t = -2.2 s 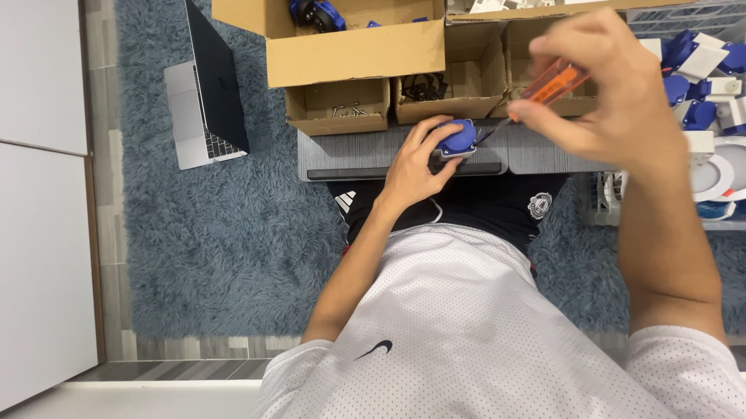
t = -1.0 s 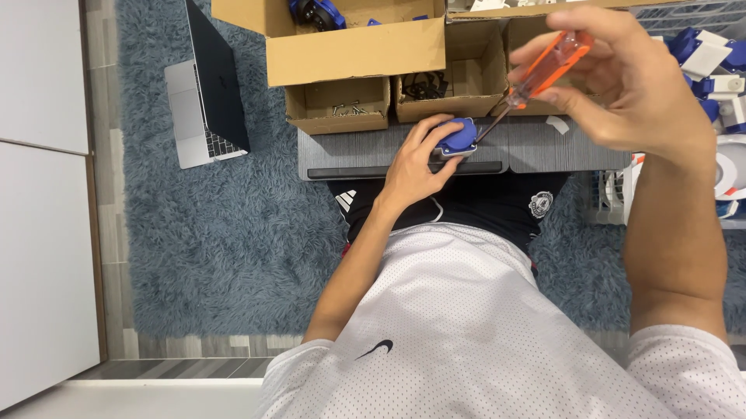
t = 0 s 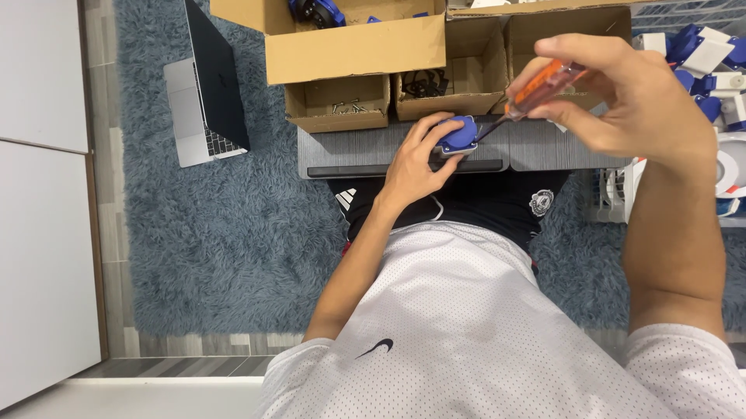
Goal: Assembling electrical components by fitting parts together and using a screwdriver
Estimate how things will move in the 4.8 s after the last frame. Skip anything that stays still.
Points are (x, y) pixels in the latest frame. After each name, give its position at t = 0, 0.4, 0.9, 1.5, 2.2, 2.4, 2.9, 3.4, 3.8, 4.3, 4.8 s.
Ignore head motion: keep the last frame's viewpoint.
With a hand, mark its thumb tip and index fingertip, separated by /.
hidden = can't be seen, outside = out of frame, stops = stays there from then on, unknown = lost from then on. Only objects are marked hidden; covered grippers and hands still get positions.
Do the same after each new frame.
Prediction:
right hand: (537, 108)/(542, 49) (508, 91)/(548, 28) (523, 104)/(544, 36) (530, 111)/(534, 45) (501, 102)/(538, 62) (503, 88)/(555, 61) (530, 117)/(524, 66) (485, 108)/(533, 53) (536, 116)/(521, 63) (485, 105)/(530, 58) (521, 121)/(523, 59)

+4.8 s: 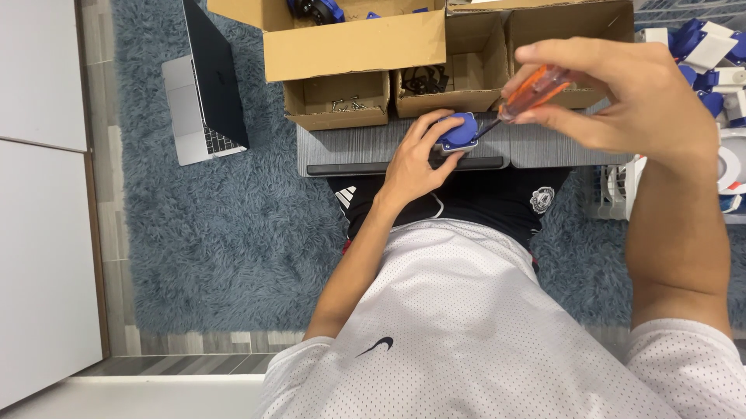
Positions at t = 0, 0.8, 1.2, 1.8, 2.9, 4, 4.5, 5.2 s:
orange-handled screwdriver: (522, 99) (524, 100) (521, 90) (619, 101) (517, 144) (491, 148) stops
white socket box with blue lid: (459, 133) (459, 132) (459, 133) (458, 134) (443, 162) (479, 183) (467, 172) (458, 176)
left hand: (460, 152)/(460, 120) (460, 152)/(461, 120) (461, 153)/(461, 121) (461, 154)/(459, 123) (435, 165)/(441, 127) (465, 214)/(476, 149) (469, 200)/(457, 132) (454, 191)/(454, 138)
right hand: (521, 117)/(524, 53) (512, 118)/(524, 56) (495, 98)/(548, 38) (617, 98)/(736, 36) (521, 146)/(542, 128) (493, 189)/(486, 145) (467, 204)/(493, 136) (462, 201)/(484, 160)

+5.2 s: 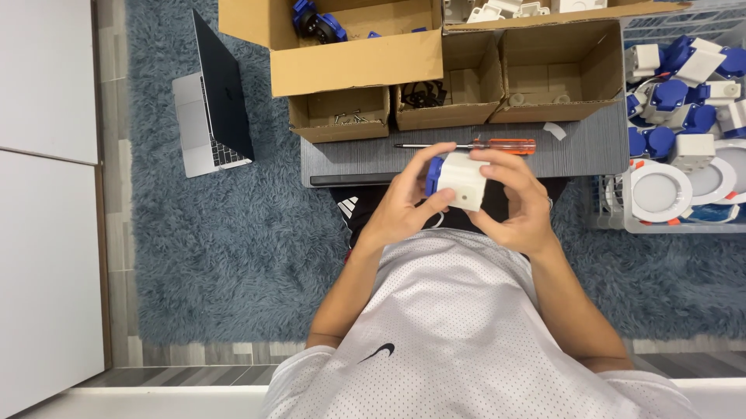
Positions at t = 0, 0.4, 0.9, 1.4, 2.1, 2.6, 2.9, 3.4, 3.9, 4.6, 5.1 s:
left hand: (452, 196)/(452, 145) (463, 217)/(453, 152) (449, 191)/(451, 146) (461, 215)/(454, 160) (461, 206)/(452, 150) (459, 207)/(453, 149) (462, 220)/(456, 152) (459, 204)/(451, 144) (463, 215)/(452, 144) (465, 211)/(452, 141) (459, 209)/(443, 145)
right hand: (460, 206)/(481, 166) (490, 192)/(482, 142) (466, 206)/(478, 170) (484, 194)/(475, 142) (470, 198)/(481, 142) (468, 212)/(479, 153) (478, 193)/(478, 144) (478, 203)/(487, 135) (479, 200)/(479, 158) (467, 195)/(480, 147) (465, 207)/(476, 158)

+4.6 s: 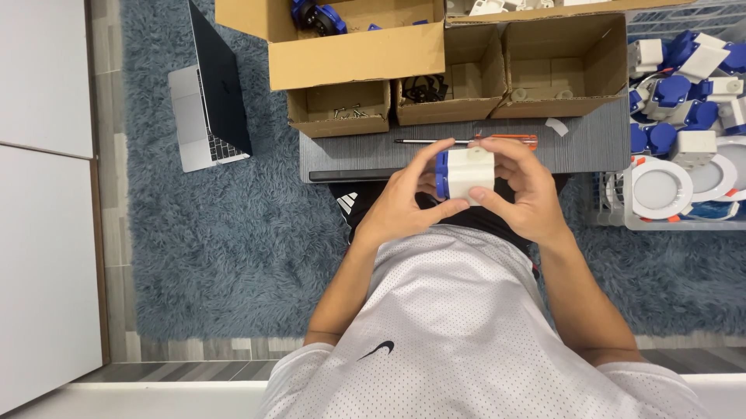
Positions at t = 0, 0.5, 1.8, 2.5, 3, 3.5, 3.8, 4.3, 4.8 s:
white socket box with blue lid: (465, 175) (464, 177) (452, 180) (652, 137) (666, 41) hidden hidden hidden hidden
blue socket cover with black core: (324, 20) (324, 20) (324, 20) (324, 20) (324, 20) (324, 20) (327, 19) (330, 18) (353, 59)
left hand: (467, 208)/(454, 136) (462, 205)/(446, 140) (447, 187)/(447, 141) (433, 163)/(426, 136) (414, 152)/(408, 135) (410, 129)/(406, 111) outside (346, 29)/(332, 20) outside
right hand: (469, 192)/(483, 142) (467, 203)/(479, 154) (461, 209)/(469, 161) (615, 161)/(682, 123) (696, 40)/(735, 31) (628, 61)/(642, 44) (600, 88)/(626, 52) (601, 88)/(627, 52) (606, 88)/(624, 53)

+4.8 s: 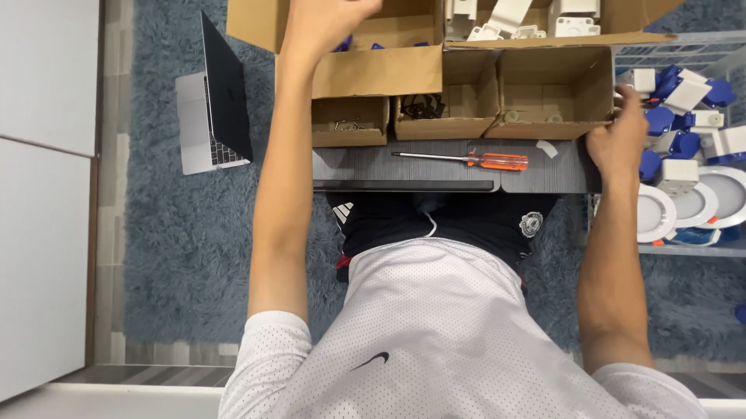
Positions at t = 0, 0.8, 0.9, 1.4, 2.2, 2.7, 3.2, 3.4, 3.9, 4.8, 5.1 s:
orange-handled screwdriver: (467, 159) (482, 158) (506, 160) (486, 141) stops
blue socket cover with black core: (359, 75) (407, 164) (417, 165) (429, 156) (435, 158) stops
black rubber gasket: hidden hidden hidden hidden hidden hidden hidden hidden hidden (487, 122) (452, 151)
left hand: (362, 5)/outside (425, 189)/(405, 144) (433, 192)/(417, 146) (442, 178)/(428, 136) (443, 182)/(432, 142) (445, 180)/(432, 142) (445, 181)/(432, 142) (444, 181)/(431, 142) (445, 183)/(432, 143) (443, 183)/(429, 143) (430, 165)/(427, 139)
right hand: (597, 114)/(614, 83) (513, 163)/(508, 158) (537, 161)/(530, 158) (522, 116)/(518, 112) (465, 98)/(466, 98) (458, 95)/(466, 103) (445, 100)/(451, 103) (447, 103)/(448, 98) (435, 111)/(438, 102) (495, 137)/(509, 131) (471, 155)/(475, 132)

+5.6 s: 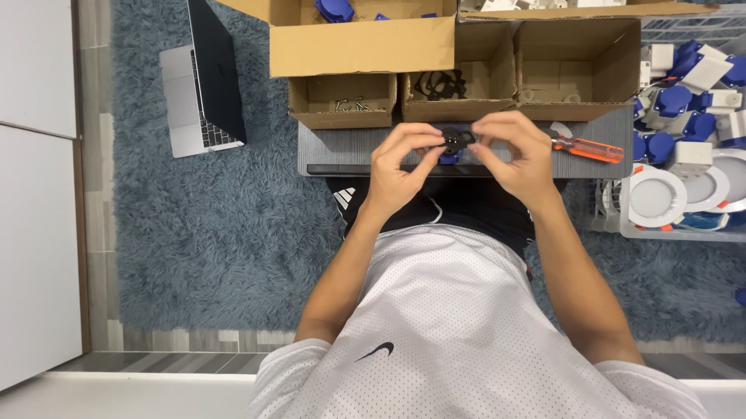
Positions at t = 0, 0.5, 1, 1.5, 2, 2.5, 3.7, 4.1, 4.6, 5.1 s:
blue socket cover with black core: (451, 148) (454, 145) (451, 145) (451, 145) (450, 144) (450, 143) (447, 141) (449, 142) (463, 155) (464, 165)
black rubber gasket: (458, 140) (455, 140) (452, 140) (451, 141) (450, 143) (450, 143) (447, 144) (449, 145) (464, 154) (464, 164)
left hand: (444, 147)/(446, 138) (442, 146)/(448, 143) (437, 146)/(442, 144) (439, 149)/(445, 148) (437, 151)/(441, 152) (435, 156)/(438, 157) (447, 167)/(431, 125) (449, 163)/(432, 132) (462, 175)/(448, 155) (458, 180)/(456, 165)
right hand: (469, 142)/(472, 128) (469, 142)/(466, 141) (464, 143)/(462, 143) (463, 142)/(461, 142) (463, 148)/(462, 148) (466, 152)/(462, 152) (464, 151)/(459, 152) (469, 146)/(466, 146) (482, 143)/(477, 136) (477, 157)/(481, 148)

